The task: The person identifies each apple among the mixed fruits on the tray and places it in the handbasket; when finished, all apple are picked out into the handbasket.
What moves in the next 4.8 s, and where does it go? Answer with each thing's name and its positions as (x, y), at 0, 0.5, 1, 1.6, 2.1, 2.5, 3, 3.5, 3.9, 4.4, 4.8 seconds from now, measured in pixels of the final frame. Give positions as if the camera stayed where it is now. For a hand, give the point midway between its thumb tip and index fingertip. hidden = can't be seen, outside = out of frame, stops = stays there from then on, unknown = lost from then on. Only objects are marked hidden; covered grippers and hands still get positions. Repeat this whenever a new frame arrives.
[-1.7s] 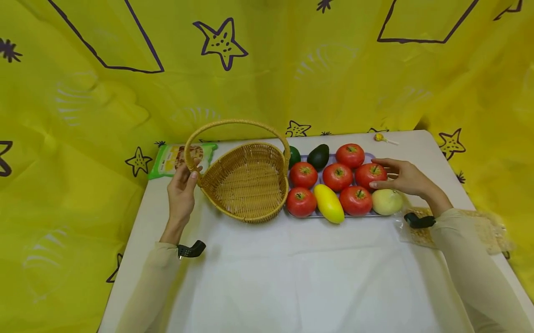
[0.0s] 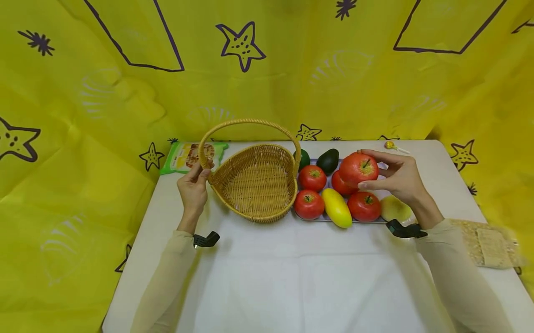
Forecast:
red apple: (359, 170) (337, 177) (308, 180) (274, 181) (256, 177) (244, 170) (241, 167) (238, 168) (241, 172) stops
right hand: (368, 169) (346, 175) (316, 178) (281, 178) (259, 173) (248, 166) (244, 165) (241, 167) (243, 169) stops

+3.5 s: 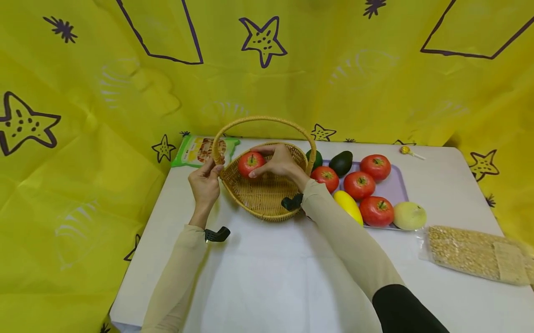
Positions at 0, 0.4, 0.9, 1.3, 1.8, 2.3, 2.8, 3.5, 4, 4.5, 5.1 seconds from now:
right hand: (254, 164) (256, 167) (257, 167) (256, 167) (255, 167) (258, 167) (307, 171) (381, 151) (382, 156) (379, 162) (380, 164)

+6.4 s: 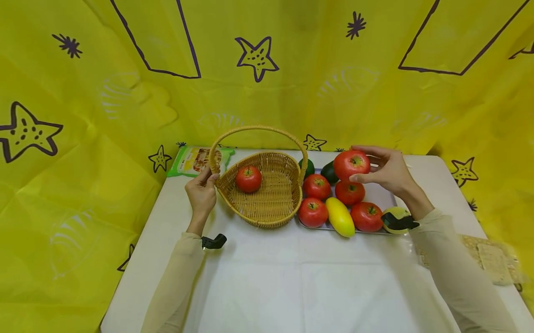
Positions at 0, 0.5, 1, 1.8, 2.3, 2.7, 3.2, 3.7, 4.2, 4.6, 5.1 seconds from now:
red apple: (351, 166) (336, 172) (317, 183) (281, 187) (269, 180) (267, 173) stops
right hand: (357, 162) (342, 169) (322, 181) (285, 186) (271, 177) (267, 170) stops

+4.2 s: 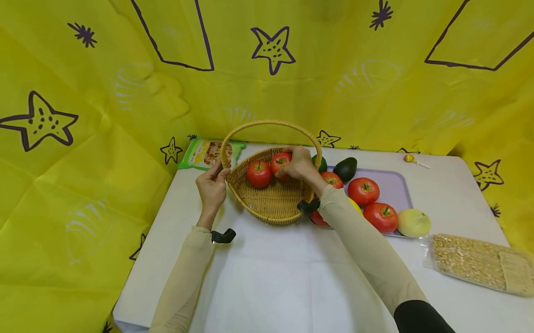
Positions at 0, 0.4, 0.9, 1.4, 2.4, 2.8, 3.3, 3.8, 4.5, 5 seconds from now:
right hand: (283, 163) (282, 166) (281, 164) (282, 164) (301, 181) (353, 194) (384, 204) (387, 215) stops

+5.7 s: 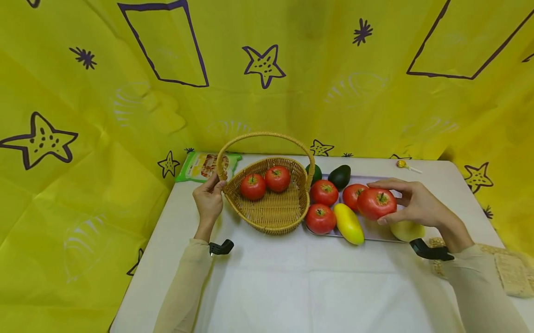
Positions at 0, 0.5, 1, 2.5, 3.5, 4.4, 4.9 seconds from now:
red apple: (376, 204) (345, 200) (316, 198) (266, 195) (255, 200) (255, 207) (257, 208)
right hand: (381, 205) (353, 200) (322, 198) (270, 196) (258, 201) (257, 206) (260, 207)

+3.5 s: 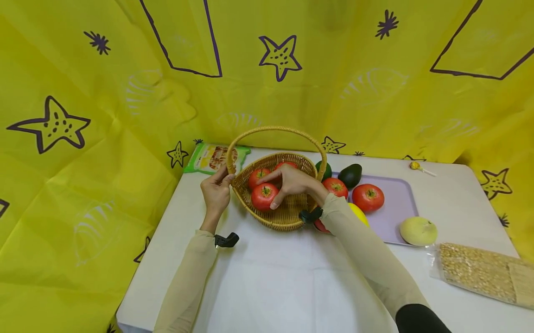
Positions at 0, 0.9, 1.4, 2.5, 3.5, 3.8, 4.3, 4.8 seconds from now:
right hand: (267, 197) (266, 202) (268, 202) (273, 203) (280, 198) (302, 197) (352, 185) (370, 184)

